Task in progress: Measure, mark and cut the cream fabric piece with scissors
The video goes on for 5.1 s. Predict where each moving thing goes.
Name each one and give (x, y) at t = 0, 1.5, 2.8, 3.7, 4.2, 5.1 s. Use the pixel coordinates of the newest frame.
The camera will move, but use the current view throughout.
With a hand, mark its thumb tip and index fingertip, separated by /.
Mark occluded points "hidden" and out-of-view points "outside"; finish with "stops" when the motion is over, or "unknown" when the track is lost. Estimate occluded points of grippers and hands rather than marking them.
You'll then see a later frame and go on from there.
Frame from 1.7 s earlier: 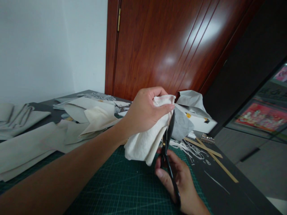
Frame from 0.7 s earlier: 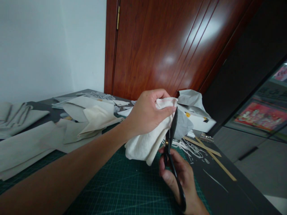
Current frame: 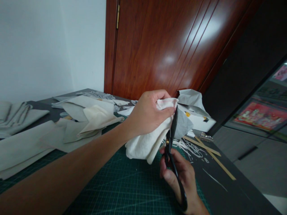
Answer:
left hand: (175, 109)/(172, 111) (175, 100)/(170, 108) (174, 97)/(170, 105) (168, 109)/(166, 111) (168, 113)/(166, 116) (171, 117)/(170, 120)

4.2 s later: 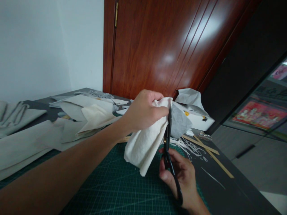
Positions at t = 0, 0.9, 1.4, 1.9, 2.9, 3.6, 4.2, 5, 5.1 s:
left hand: (166, 112)/(164, 115) (169, 115)/(168, 118) (169, 115)/(169, 118) (171, 115)/(169, 118) (172, 106)/(171, 102) (173, 105)/(168, 102) (174, 103)/(169, 107) (174, 104)/(171, 109) (173, 105)/(171, 110)
right hand: (157, 173)/(158, 154) (160, 172)/(160, 150) (161, 171)/(161, 153) (159, 168)/(161, 155) (159, 171)/(161, 156) (161, 170)/(161, 159) (161, 170)/(161, 159) (157, 168)/(161, 158) (157, 169)/(161, 157)

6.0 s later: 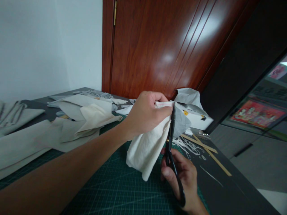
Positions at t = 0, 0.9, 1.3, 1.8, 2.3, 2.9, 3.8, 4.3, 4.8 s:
left hand: (172, 110)/(171, 113) (173, 110)/(171, 113) (172, 109)/(171, 113) (172, 110)/(170, 114) (174, 112)/(171, 116) (173, 113)/(171, 117) (174, 116)/(172, 119) stops

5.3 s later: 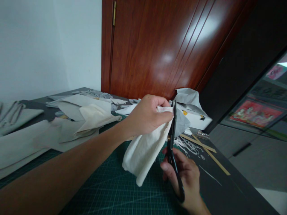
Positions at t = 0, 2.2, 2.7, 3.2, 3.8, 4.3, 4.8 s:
cream fabric piece: (145, 146) (171, 149) (168, 149) (165, 141) (166, 161) (148, 140) (139, 125)
black tailor scissors: (170, 142) hidden hidden hidden (166, 119) (170, 129) (164, 131)
left hand: (173, 116)/(170, 119) (153, 156)/(155, 148) (157, 157)/(161, 155) (152, 153)/(147, 142) (151, 154)/(150, 125) (142, 141)/(143, 140) (137, 126)/(138, 124)

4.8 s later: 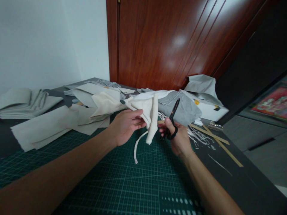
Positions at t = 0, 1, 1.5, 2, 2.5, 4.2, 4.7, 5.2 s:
cream fabric piece: (146, 111) (159, 129) (162, 129) (143, 114) (144, 115) hidden hidden (132, 96)
black tailor scissors: (172, 117) (182, 105) (183, 105) (175, 110) (175, 109) (155, 128) (152, 130) (150, 132)
left hand: (145, 112)/(145, 110) (161, 142)/(164, 125) (166, 147)/(168, 130) (160, 126)/(159, 119) (159, 126)/(159, 120) unknown
right hand: (165, 117)/(163, 123) (173, 118)/(173, 112) (175, 109)/(175, 117) (158, 122)/(164, 121) (156, 125)/(165, 119) (146, 145)/(147, 145) (142, 155)/(141, 138) (142, 156)/(140, 139)

